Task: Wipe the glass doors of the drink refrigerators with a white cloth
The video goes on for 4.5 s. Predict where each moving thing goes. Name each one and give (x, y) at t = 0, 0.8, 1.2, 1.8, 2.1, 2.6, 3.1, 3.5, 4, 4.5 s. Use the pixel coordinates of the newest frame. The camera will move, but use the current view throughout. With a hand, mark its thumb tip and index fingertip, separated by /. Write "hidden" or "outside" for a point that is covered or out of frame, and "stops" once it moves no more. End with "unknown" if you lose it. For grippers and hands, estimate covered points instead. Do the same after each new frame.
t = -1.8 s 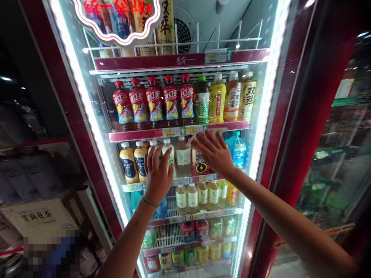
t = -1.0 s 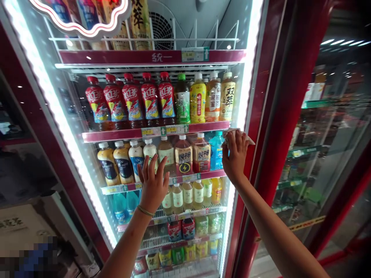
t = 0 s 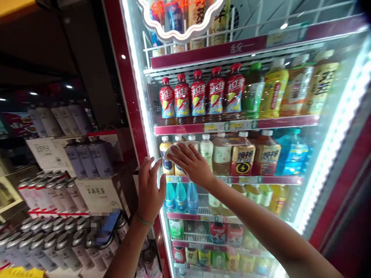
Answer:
white cloth: (177, 148) (357, 162) (219, 168) (176, 173) (246, 172) (334, 191) (232, 191) (174, 194) (164, 202) (177, 210)
left hand: (164, 175)/(162, 160) (256, 186)/(265, 171) (190, 193)/(192, 179) (163, 196)/(165, 182) (202, 193)/(206, 180) (225, 199)/(224, 185) (185, 203)/(186, 190) (149, 212)/(153, 199) (142, 213)/(147, 201) (156, 221)/(162, 209)
right hand: (180, 165)/(167, 155) (323, 176)/(338, 163) (214, 183)/(207, 173) (178, 186)/(166, 177) (238, 187)/(231, 176) (313, 198)/(335, 188) (222, 203)/(227, 194) (170, 204)/(165, 195) (162, 210)/(154, 204) (173, 219)/(164, 212)

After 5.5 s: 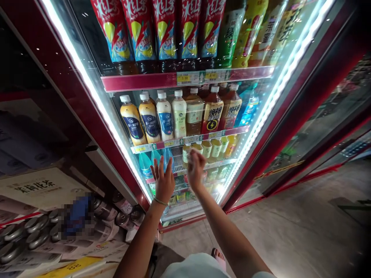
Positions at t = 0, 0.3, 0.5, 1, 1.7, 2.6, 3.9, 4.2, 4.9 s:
white cloth: (193, 156) (224, 146) (199, 148) (228, 144) (249, 140) (245, 155) (239, 144) (246, 143) (228, 149)
left hand: (169, 172)/(172, 158) (175, 167)/(176, 155) (184, 164)/(186, 152) (209, 155)/(213, 143) (217, 154)/(208, 140) (217, 157)/(205, 141) (213, 160)/(204, 144) (213, 160)/(205, 144) (211, 160)/(208, 144)
right hand: (193, 160)/(193, 151) (218, 150)/(223, 141) (200, 154)/(198, 147) (230, 148)/(229, 141) (249, 143)/(248, 138) (246, 158)/(245, 152) (240, 151)/(236, 146) (246, 148)/(241, 143) (232, 153)/(229, 147)

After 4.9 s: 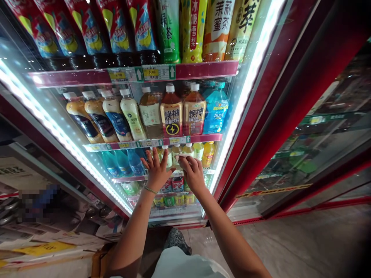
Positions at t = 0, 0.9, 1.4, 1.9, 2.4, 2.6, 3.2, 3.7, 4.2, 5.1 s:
white cloth: (183, 159) (196, 152) (222, 150) (186, 152) (156, 155) (151, 158) (149, 152) (154, 169) (164, 171) (182, 158)
left hand: (173, 168)/(165, 150) (173, 168)/(166, 151) (170, 170)/(167, 153) (143, 168)/(135, 153) (139, 173)/(134, 158) (140, 173)/(135, 158) (139, 173)/(135, 159) (148, 179)/(140, 161) (157, 179)/(150, 163) (171, 172)/(159, 157)
right hand: (188, 163)/(182, 156) (196, 158)/(196, 148) (217, 155)/(222, 146) (184, 155)/(187, 147) (156, 158)/(155, 150) (151, 160)/(148, 152) (149, 161)/(143, 153) (157, 169)/(151, 163) (167, 170)/(162, 165) (189, 164)/(184, 156)

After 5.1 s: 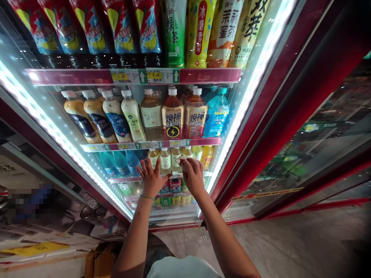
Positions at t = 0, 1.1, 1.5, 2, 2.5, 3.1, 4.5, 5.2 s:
white cloth: (182, 161) (230, 147) (228, 148) (217, 158) (227, 152) (213, 159) (199, 157) (198, 156)
left hand: (170, 173)/(159, 158) (196, 167)/(194, 152) (196, 168)/(195, 152) (196, 168)/(195, 152) (196, 168)/(195, 152) (197, 168)/(195, 152) (189, 165)/(183, 149) (189, 166)/(184, 149)
right hand: (189, 167)/(184, 159) (228, 157)/(227, 149) (227, 158)/(228, 149) (221, 159)/(217, 154) (226, 158)/(226, 151) (216, 159)/(211, 157) (200, 156)/(194, 157) (199, 155)/(194, 156)

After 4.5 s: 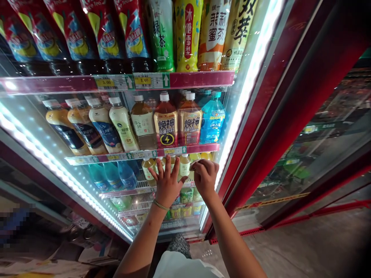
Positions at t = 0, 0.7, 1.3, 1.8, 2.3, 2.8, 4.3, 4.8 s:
white cloth: (195, 166) (194, 164) (182, 166) (187, 163) (177, 165) (181, 162) (175, 162) (172, 170)
left hand: (186, 175)/(178, 158) (186, 175)/(178, 158) (178, 175)/(170, 160) (172, 176)/(166, 161) (153, 169)/(147, 161) (149, 169)/(143, 161) (143, 170)/(142, 163) (144, 170)/(144, 162)
right hand: (197, 165)/(190, 166) (196, 164)/(190, 165) (185, 166)/(179, 166) (190, 164)/(184, 163) (183, 165)/(178, 164) (180, 164)/(177, 161) (176, 167)/(174, 164) (172, 173)/(169, 171)

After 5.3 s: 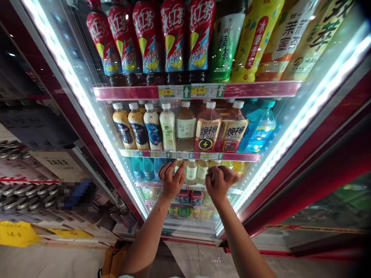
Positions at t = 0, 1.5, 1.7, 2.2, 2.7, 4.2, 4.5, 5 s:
white cloth: (210, 173) (179, 172) (193, 170) (174, 168) (180, 173) (176, 172) (171, 165) (178, 173)
left hand: (182, 170)/(184, 164) (160, 171)/(163, 163) stops
right hand: (209, 172)/(208, 169) (180, 173)/(177, 171) (192, 171)/(189, 166) (178, 171)/(174, 169) (180, 173)/(177, 171) (178, 173)/(173, 170) (174, 170)/(169, 168) (178, 173)/(175, 173)

